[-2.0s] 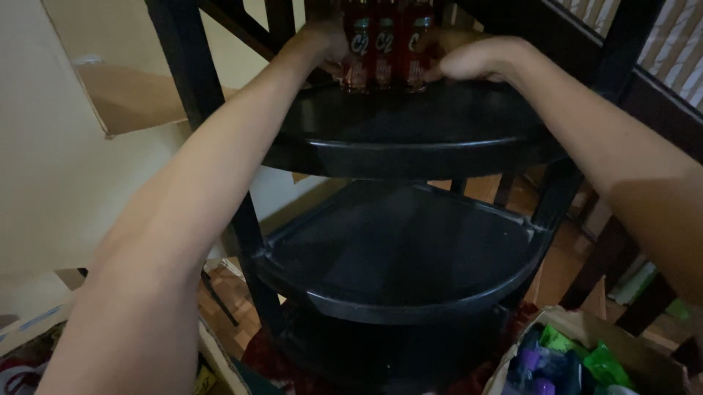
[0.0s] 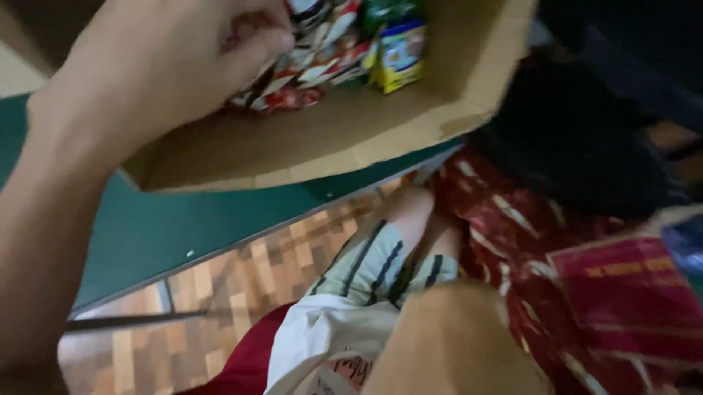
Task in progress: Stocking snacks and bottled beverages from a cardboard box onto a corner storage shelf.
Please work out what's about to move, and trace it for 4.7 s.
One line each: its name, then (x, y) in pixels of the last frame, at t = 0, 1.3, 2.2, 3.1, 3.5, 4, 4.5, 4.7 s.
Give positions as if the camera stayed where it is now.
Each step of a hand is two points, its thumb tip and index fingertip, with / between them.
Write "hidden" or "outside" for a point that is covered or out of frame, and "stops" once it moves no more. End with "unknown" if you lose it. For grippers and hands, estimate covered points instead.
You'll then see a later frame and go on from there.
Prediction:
red C2 tea bottle: hidden (242, 37) (428, 150) outside outside outside outside outside
left hand: (284, 55)/(272, 41) (246, 99)/(199, 54) (424, 176)/(408, 110) outside outside outside outside outside

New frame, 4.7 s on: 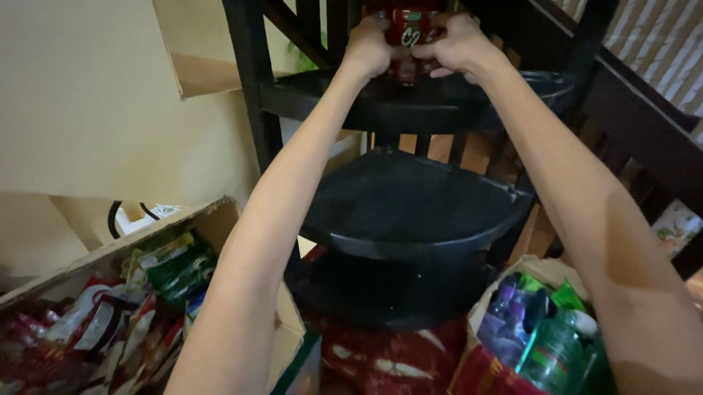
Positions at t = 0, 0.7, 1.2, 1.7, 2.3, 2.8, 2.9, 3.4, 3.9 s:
left hand: (407, 52)/(394, 28) (396, 60)/(399, 19) (401, 59)/(395, 45) (396, 58)/(395, 49) (379, 39)/(378, 27) (137, 163)/(137, 162) (66, 206)/(66, 205) outside outside
right hand: (414, 50)/(422, 27) (424, 47)/(420, 28) (427, 59)/(420, 37) (428, 68)/(421, 43) (408, 52)/(403, 25) (145, 197)/(145, 167) (69, 247)/(54, 209) outside (26, 393)/outside

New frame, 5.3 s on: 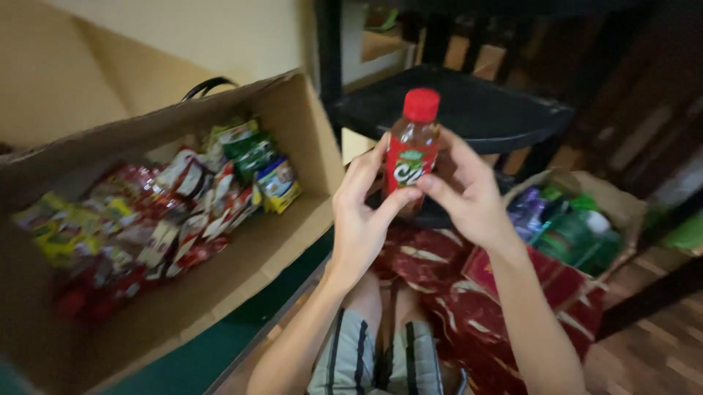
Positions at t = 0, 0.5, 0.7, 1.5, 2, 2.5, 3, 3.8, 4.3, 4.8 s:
red C2 tea bottle: (412, 151) (532, 48) (541, 21) outside outside outside outside outside outside hidden
left hand: (417, 192)/(386, 138) (521, 91)/(511, 29) (534, 61)/(520, 1) outside outside outside outside outside outside outside
right hand: (421, 178)/(429, 126) (534, 84)/(548, 35) (548, 53)/(556, 12) outside outside outside outside outside outside outside

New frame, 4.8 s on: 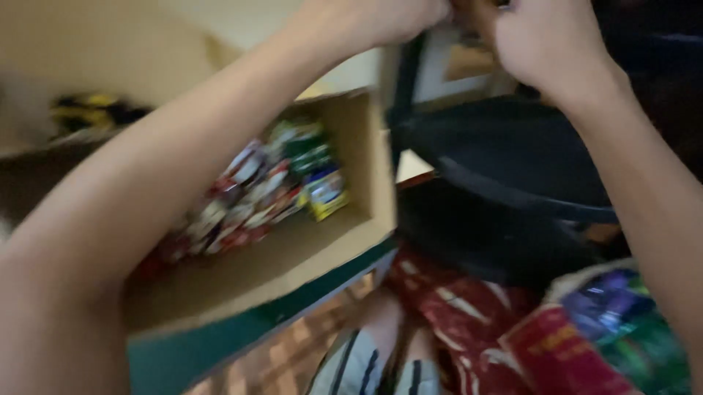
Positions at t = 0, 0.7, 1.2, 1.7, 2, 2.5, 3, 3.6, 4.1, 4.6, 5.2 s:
red C2 tea bottle: hidden hidden hidden hidden (162, 226) (223, 209) (375, 243) (473, 194) (559, 125) (621, 2) outside
left hand: (425, 18)/(420, 24) (174, 238)/(166, 223) (155, 288)/(143, 273) (166, 292)/(157, 275) (151, 278)/(153, 234) (230, 251)/(188, 205) (360, 290)/(349, 207) (454, 237)/(451, 167) (533, 162)/(538, 90) (601, 26)/outside outside
right hand: (458, 19)/(453, 20) (191, 231)/(187, 225) (144, 263)/(110, 243) (163, 253)/(136, 245) (180, 235)/(152, 214) (237, 207)/(235, 177) (404, 227)/(394, 190) (461, 239)/(506, 169) (538, 174)/(610, 88) (612, 37)/outside outside

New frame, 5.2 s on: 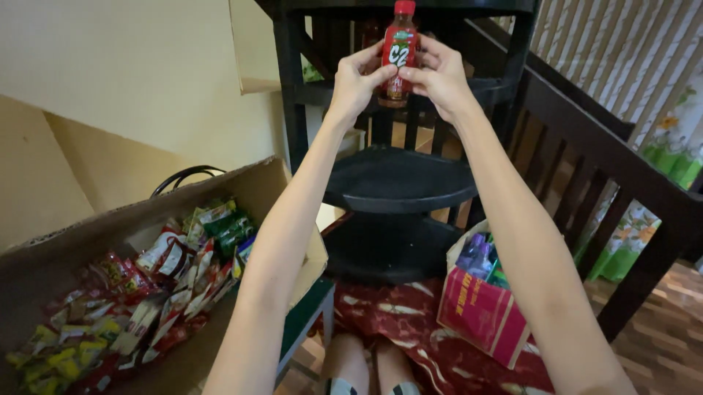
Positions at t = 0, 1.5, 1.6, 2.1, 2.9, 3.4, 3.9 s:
red C2 tea bottle: (398, 55) (379, 60) (376, 63) (374, 66) (372, 63) hidden hidden
left hand: (394, 68)/(386, 38) (380, 66)/(370, 54) (371, 63)/(366, 53) (363, 76)/(358, 62) (366, 75)/(365, 64) (343, 83)/(343, 75) (156, 221)/(155, 218)
right hand: (403, 71)/(408, 35) (392, 62)/(395, 57) (394, 63)/(396, 58) (385, 73)/(391, 59) (387, 65)/(384, 58) (356, 79)/(355, 73) (180, 223)/(178, 218)

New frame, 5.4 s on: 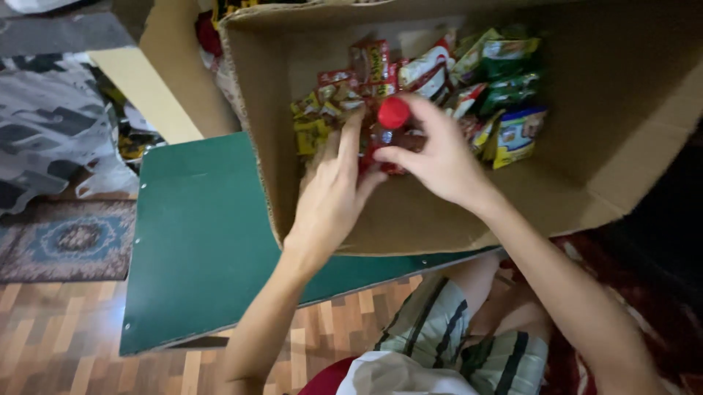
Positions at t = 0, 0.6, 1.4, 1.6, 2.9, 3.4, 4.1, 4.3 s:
red C2 tea bottle: (389, 134) (577, 198) outside outside outside outside outside outside
left hand: (382, 174)/(359, 109) (574, 228)/(573, 159) outside outside unknown
right hand: (377, 157)/(381, 108) (611, 209)/(617, 167) outside outside unknown

